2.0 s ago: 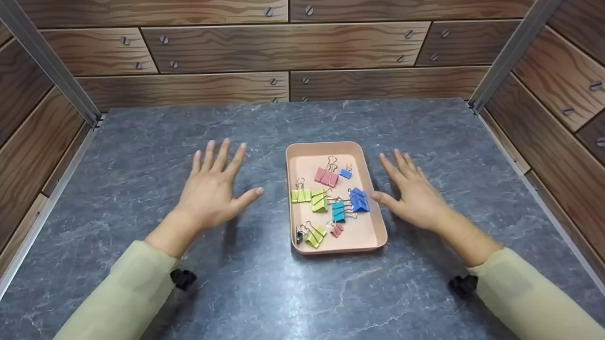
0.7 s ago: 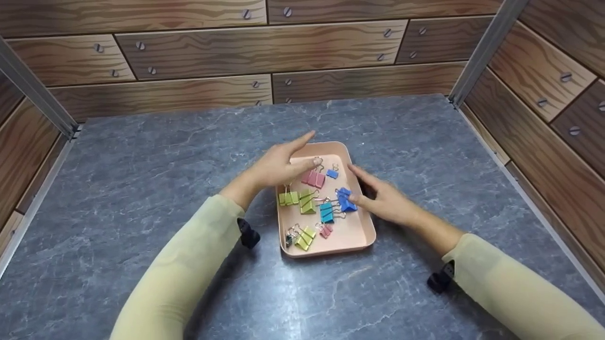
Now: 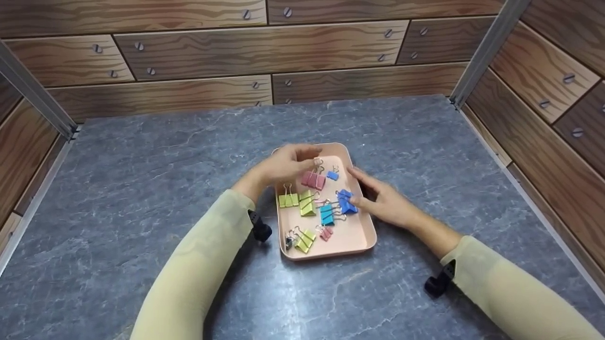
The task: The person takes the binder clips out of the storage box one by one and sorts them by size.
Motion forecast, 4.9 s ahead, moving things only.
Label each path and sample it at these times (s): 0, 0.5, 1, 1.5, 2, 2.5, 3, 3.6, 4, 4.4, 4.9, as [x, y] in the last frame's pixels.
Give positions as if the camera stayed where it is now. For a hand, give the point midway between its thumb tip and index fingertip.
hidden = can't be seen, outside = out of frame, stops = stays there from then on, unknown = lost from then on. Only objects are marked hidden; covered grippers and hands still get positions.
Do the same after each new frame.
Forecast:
large pink binder clip: [314, 179] [314, 179] [314, 180] [311, 176] [301, 163] [271, 155] [238, 162] [237, 170] [244, 172] stops
left hand: [329, 161] [329, 165] [326, 167] [324, 165] [310, 152] [276, 143] [243, 150] [243, 159] [250, 161] [253, 161] [255, 163]

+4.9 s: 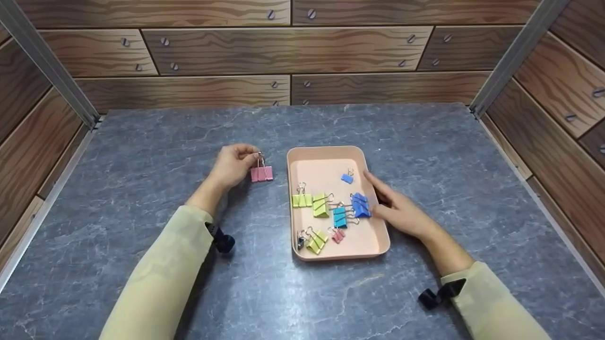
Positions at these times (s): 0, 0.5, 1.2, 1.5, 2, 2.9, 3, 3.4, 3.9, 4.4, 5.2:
yellow-green binder clip: [320, 205] [320, 205] [320, 205] [320, 205] [320, 205] [320, 205] [320, 205] [320, 205] [321, 207] [322, 207] [316, 171]
left hand: [270, 161] [270, 159] [275, 146] [301, 156] [326, 176] [338, 196] [339, 197] [340, 200] [340, 202] [339, 199] [331, 163]

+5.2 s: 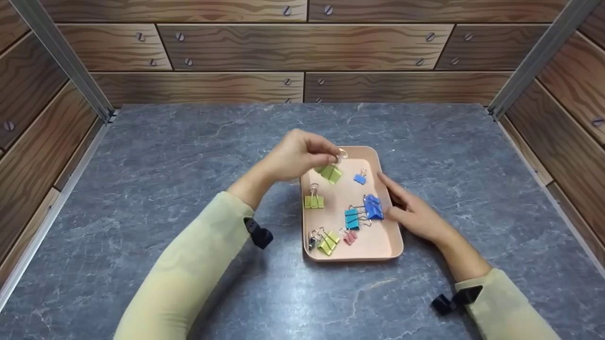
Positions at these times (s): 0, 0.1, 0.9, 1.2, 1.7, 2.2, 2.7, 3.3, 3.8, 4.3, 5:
yellow-green binder clip: [330, 172] [324, 165] [264, 143] [249, 146] [246, 153] [247, 162] [249, 168] stops
left hand: [345, 164] [339, 157] [277, 133] [263, 136] [258, 143] [258, 153] [259, 158] [258, 162] [258, 164] [252, 155] [306, 154]

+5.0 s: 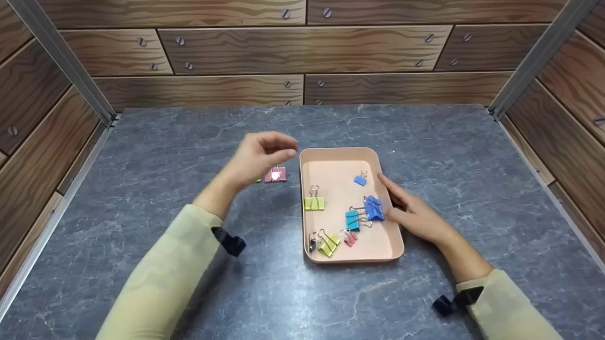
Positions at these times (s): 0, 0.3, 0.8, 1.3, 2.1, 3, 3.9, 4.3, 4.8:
large blue binder clip: [373, 209] [373, 209] [373, 209] [373, 209] [374, 210] [372, 205] [347, 179] [318, 167] [275, 159]
left hand: [306, 156] [330, 166] [356, 186] [366, 201] [373, 210] [374, 208] [350, 167] [325, 154] [286, 146]

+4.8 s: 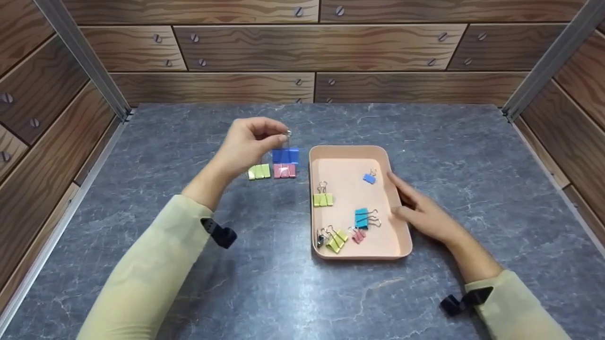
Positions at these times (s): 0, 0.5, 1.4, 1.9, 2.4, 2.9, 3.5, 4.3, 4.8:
large blue binder clip: [285, 155] [252, 153] [232, 161] [230, 165] [228, 170] [231, 173] stops
left hand: [296, 142] [262, 139] [242, 147] [240, 151] [238, 157] [240, 160] [241, 161] [241, 160] [231, 147]

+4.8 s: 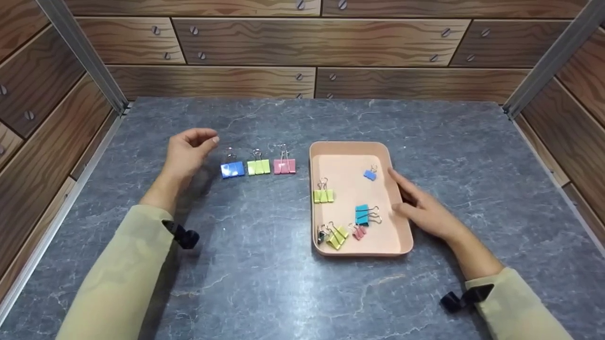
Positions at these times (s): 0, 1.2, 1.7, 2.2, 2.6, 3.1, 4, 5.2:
yellow-green binder clip: [337, 237] [337, 237] [337, 237] [337, 237] [337, 237] [338, 238] [338, 235] [334, 224]
left hand: [230, 142] [314, 190] [330, 210] [341, 225] [339, 231] [341, 234] [345, 228] [346, 213]

